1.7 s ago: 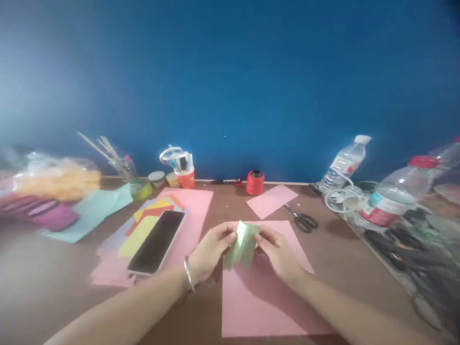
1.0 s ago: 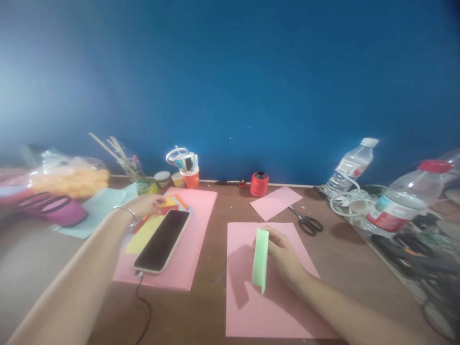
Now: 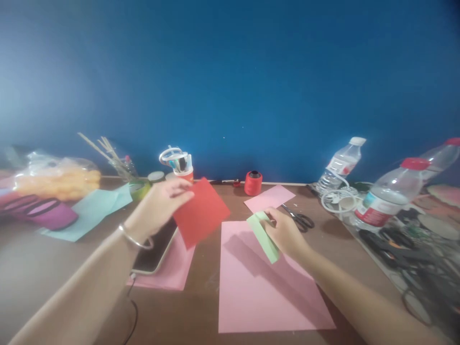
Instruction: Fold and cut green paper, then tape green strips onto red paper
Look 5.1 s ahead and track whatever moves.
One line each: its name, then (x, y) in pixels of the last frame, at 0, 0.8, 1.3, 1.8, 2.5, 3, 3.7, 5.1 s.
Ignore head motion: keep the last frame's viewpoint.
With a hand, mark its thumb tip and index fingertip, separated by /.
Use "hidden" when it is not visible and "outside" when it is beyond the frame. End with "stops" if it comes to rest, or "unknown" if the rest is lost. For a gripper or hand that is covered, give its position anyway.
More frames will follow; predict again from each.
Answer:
light green paper: (263, 237) (268, 222) (258, 224) (253, 235) (252, 239) (255, 241) (251, 245) (244, 236)
red paper square: hidden (244, 248) (251, 269) (267, 300) (261, 283) (261, 284) (249, 278) (249, 278)
right hand: (264, 222)/(259, 221) (273, 230)/(280, 233) (271, 228)/(264, 224) (266, 233)/(263, 241) (259, 244)/(254, 228) (266, 233)/(263, 230) (269, 233)/(265, 233) (255, 242)/(252, 228)

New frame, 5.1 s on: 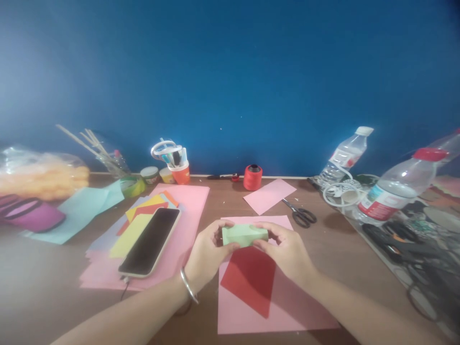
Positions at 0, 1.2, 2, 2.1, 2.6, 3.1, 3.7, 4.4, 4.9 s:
light green paper: (244, 235) (246, 246) (245, 252) (245, 253) (245, 254) (245, 251) stops
left hand: (238, 244)/(234, 226) (239, 245)/(240, 247) (234, 250)/(241, 251) (234, 251)/(243, 249) (228, 250)/(236, 253) (230, 250)/(233, 256) (229, 254)/(233, 261) (228, 255)/(234, 263) (235, 253)/(242, 253)
right hand: (256, 240)/(253, 226) (257, 240)/(256, 249) (256, 247)/(252, 252) (255, 247)/(253, 252) (258, 253)/(252, 253) (260, 248)/(250, 253) (258, 253)/(250, 257) (257, 252)/(257, 259) (259, 249)/(254, 257)

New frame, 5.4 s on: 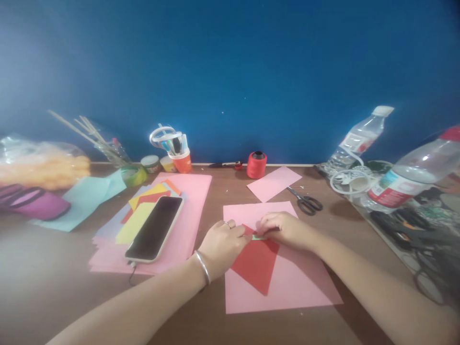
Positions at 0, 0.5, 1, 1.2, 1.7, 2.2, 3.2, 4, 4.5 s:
light green paper: (254, 238) (254, 238) (251, 237) (250, 238) (244, 239) (240, 237) (237, 237) (252, 236) (243, 237)
red paper square: (254, 260) (254, 260) (254, 260) (254, 260) (254, 260) (252, 259) (251, 259) (259, 257) (255, 270)
left hand: (242, 239)/(249, 238) (240, 239)/(248, 239) (239, 238)/(246, 240) (240, 240)/(246, 242) (238, 241)/(239, 245) (238, 238)/(240, 242) (227, 233)/(233, 239) (232, 251)/(239, 246) (240, 236)/(246, 235)
right hand: (261, 235)/(257, 241) (263, 236)/(258, 243) (254, 235)/(251, 241) (253, 235)/(251, 242) (251, 235)/(248, 242) (245, 234)/(243, 239) (247, 234)/(245, 239) (268, 232)/(273, 238) (256, 237)/(256, 240)

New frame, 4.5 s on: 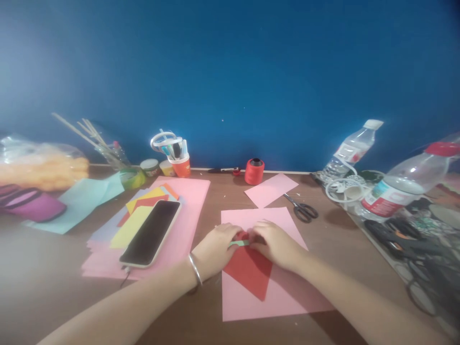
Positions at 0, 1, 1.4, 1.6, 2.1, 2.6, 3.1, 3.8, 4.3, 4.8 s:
light green paper: (240, 243) (239, 218) (246, 237) (247, 232) (244, 238) (244, 240) (243, 229) (242, 238) stops
large pink paper sheet: (267, 262) (267, 271) stops
left hand: (237, 242)/(243, 241) (230, 221)/(234, 232) (243, 245)/(244, 233) (242, 242)/(250, 236) (243, 235)/(248, 237) (243, 237)/(245, 238) (236, 229)/(238, 226) (238, 232)/(240, 229) (240, 234)/(239, 231) (243, 233)/(245, 235)
right hand: (253, 243)/(253, 246) (270, 209)/(266, 218) (247, 232)/(249, 241) (247, 234)/(249, 239) (248, 233)/(247, 234) (252, 232)/(251, 237) (254, 227)/(255, 235) (254, 227)/(266, 236) (252, 229)/(255, 231) (251, 239)/(251, 226)

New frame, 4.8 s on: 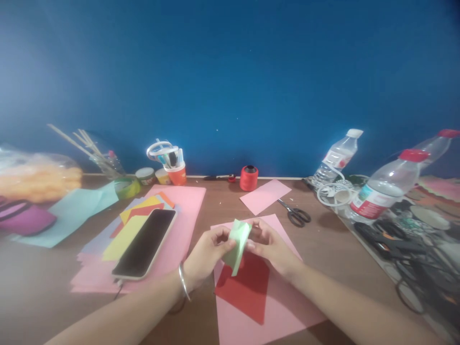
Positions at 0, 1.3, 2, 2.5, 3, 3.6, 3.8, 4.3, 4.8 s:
left hand: (238, 240)/(240, 242) (239, 244)/(231, 224) (237, 260)/(236, 257) (229, 248)/(235, 252) (236, 265)/(244, 257) (223, 265)/(224, 272) (221, 263)/(221, 272) (235, 252)/(231, 250) (230, 247)/(230, 248)
right hand: (246, 245)/(246, 233) (253, 230)/(257, 234) (254, 248)/(256, 247) (252, 244)/(252, 247) (251, 246)/(249, 251) (261, 244)/(266, 250) (263, 244)/(267, 249) (253, 248)/(248, 245) (249, 252)/(245, 250)

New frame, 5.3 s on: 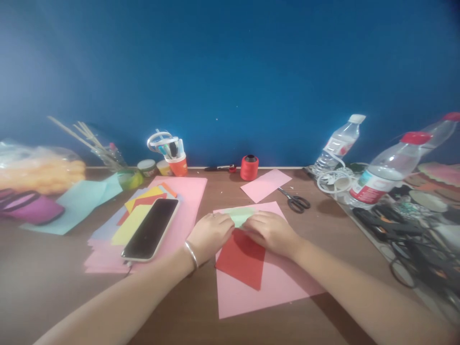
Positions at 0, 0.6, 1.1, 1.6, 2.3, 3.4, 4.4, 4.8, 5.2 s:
light green paper: (240, 217) (239, 239) (241, 245) (244, 234) (241, 232) (244, 226) (243, 235) (241, 233) (241, 231)
left hand: (231, 227)/(231, 233) (233, 222)/(235, 223) (238, 228)/(238, 229) (229, 220)/(237, 217) (231, 224)/(232, 217) (231, 221)/(233, 218) (238, 230)/(242, 231) (233, 225)/(236, 231) (234, 226)/(236, 232)
right hand: (247, 231)/(245, 231) (252, 225)/(245, 229) (242, 228)/(243, 236) (255, 217)/(254, 218) (256, 219)/(252, 217) (253, 221)/(249, 215) (248, 228)/(244, 232) (252, 223)/(249, 225) (251, 223)/(249, 223)

